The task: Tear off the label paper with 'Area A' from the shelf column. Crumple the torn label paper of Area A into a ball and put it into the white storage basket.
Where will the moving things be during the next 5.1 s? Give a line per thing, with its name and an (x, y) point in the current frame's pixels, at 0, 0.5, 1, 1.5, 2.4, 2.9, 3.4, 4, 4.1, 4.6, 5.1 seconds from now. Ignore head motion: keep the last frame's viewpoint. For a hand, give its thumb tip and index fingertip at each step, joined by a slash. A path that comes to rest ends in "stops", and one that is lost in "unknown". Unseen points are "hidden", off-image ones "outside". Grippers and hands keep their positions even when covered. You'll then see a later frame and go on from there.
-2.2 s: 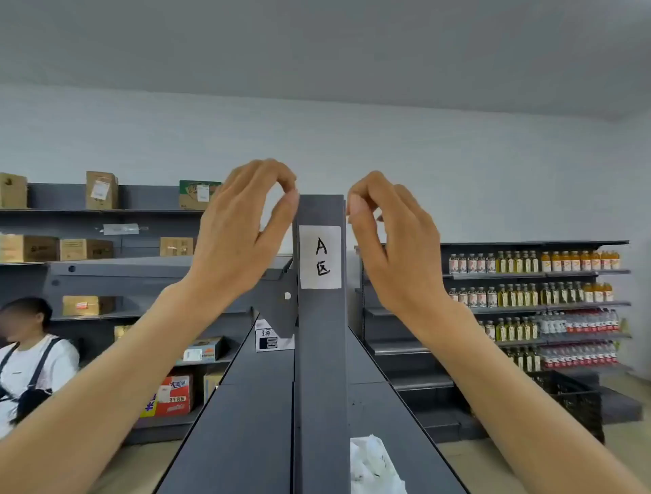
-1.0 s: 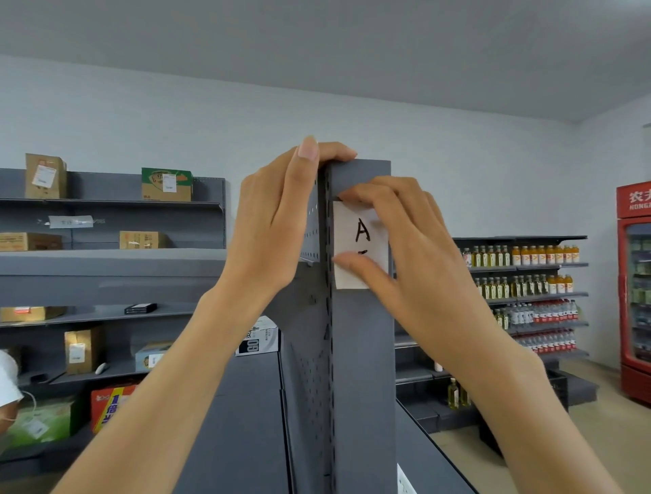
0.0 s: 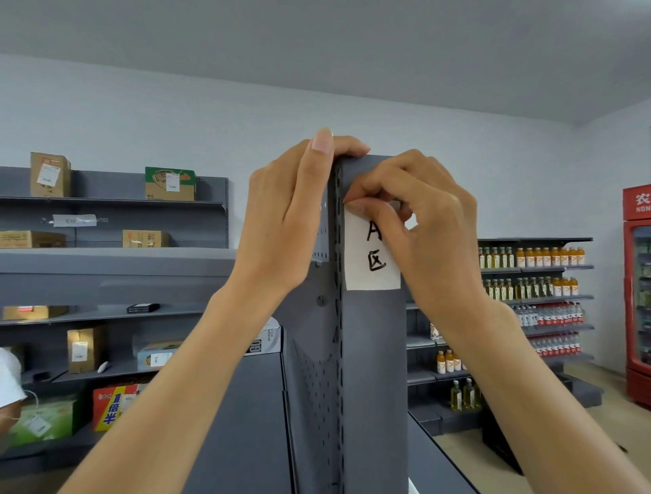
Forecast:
white paper label marked 'A区': (371, 247) (372, 248) (379, 261) (392, 258) (451, 307) (423, 386) (421, 460) outside outside outside outside
left hand: (307, 135)/(360, 149) (308, 136)/(362, 153) (314, 144)/(358, 152) (331, 149)/(367, 159) (423, 296)/(471, 291) (416, 406)/(419, 359) (406, 468)/(408, 429) (379, 490)/(399, 491) (374, 489)/(402, 490) outside outside
right hand: (357, 194)/(354, 200) (355, 199)/(364, 199) (382, 213)/(395, 221) (397, 205)/(408, 209) (440, 228)/(441, 232) (456, 424)/(452, 369) (449, 478)/(451, 448) outside outside outside/(413, 483) outside

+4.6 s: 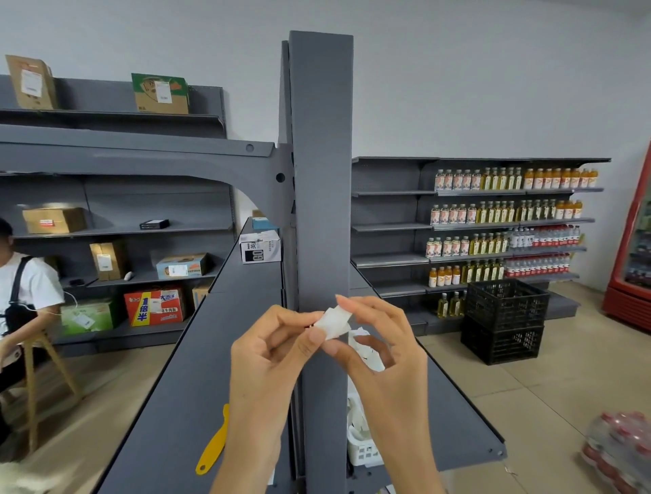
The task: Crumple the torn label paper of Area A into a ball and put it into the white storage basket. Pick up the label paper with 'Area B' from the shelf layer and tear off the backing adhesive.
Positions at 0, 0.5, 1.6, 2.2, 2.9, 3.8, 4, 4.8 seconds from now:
white paper label marked 'A区': (333, 322) (337, 322) (385, 370) hidden hidden hidden hidden hidden
white paper label marked 'B区': (262, 462) (262, 462) (262, 462) (262, 462) (262, 462) (259, 463) (246, 459) (261, 427)
left hand: (324, 328)/(325, 320) (339, 334)/(337, 327) (387, 384)/(391, 358) (396, 368)/(415, 342) (227, 409)/(253, 394) (249, 470)/(249, 428) (249, 442)/(245, 431) (247, 394)/(256, 397)
right hand: (324, 342)/(337, 299) (338, 337)/(334, 314) (402, 377)/(390, 374) (422, 371)/(401, 360) (268, 427)/(241, 404) (268, 438)/(264, 424) (255, 439)/(252, 424) (267, 401)/(267, 384)

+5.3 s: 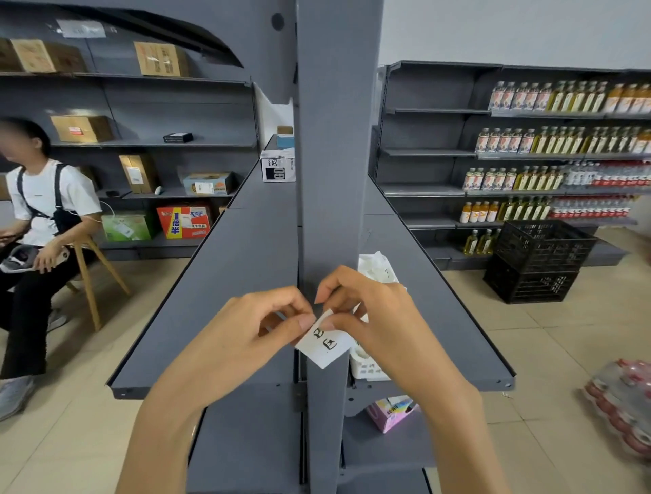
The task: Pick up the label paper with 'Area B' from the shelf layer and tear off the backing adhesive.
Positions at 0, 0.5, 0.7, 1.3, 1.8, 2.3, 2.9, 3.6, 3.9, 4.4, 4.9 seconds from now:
white paper label marked 'B区': (324, 340) (357, 337) (359, 334) (355, 333) (381, 297) (413, 295) (426, 304) (465, 279) (469, 270) (468, 264) (447, 282)
white label backing paper: hidden hidden hidden hidden hidden hidden (419, 288) (424, 272) (402, 269) hidden hidden
left hand: (312, 318)/(312, 330) (343, 316)/(339, 329) (342, 314)/(339, 328) (342, 309)/(335, 325) (376, 272)/(369, 298) (390, 277)/(388, 296) (406, 272)/(406, 295) (413, 267)/(411, 283) (390, 269)/(397, 277) (401, 267)/(394, 233) (433, 299)/(433, 290)
right hand: (325, 321)/(319, 304) (349, 318)/(343, 297) (348, 316)/(346, 293) (347, 315)/(356, 308) (376, 270)/(385, 300) (418, 279)/(418, 302) (439, 294)/(437, 314) (492, 275)/(484, 294) (492, 265)/(487, 284) (486, 255)/(483, 271) (461, 270)/(457, 293)

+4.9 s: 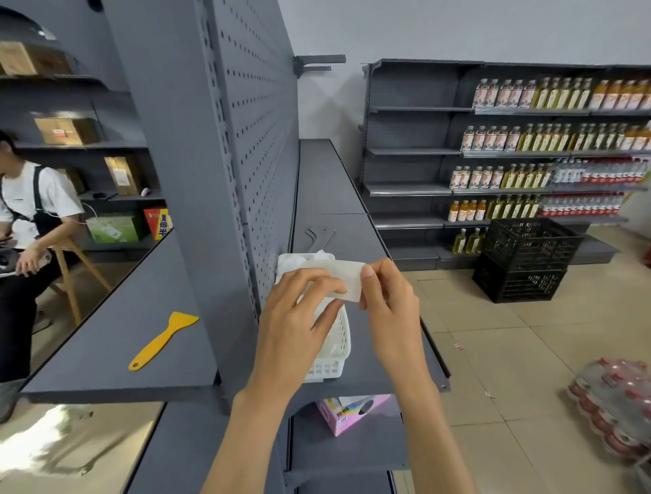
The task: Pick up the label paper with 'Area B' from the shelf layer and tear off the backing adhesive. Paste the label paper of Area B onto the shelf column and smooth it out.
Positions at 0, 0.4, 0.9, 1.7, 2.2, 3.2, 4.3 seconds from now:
white paper label marked 'B区': (341, 279) (304, 289) (210, 252) outside outside outside outside
left hand: (338, 298)/(337, 289) (292, 285)/(291, 289) (190, 232)/(189, 234) outside outside outside outside
right hand: (365, 267)/(360, 291) (337, 266)/(328, 283) (253, 224)/(245, 237) outside outside outside outside

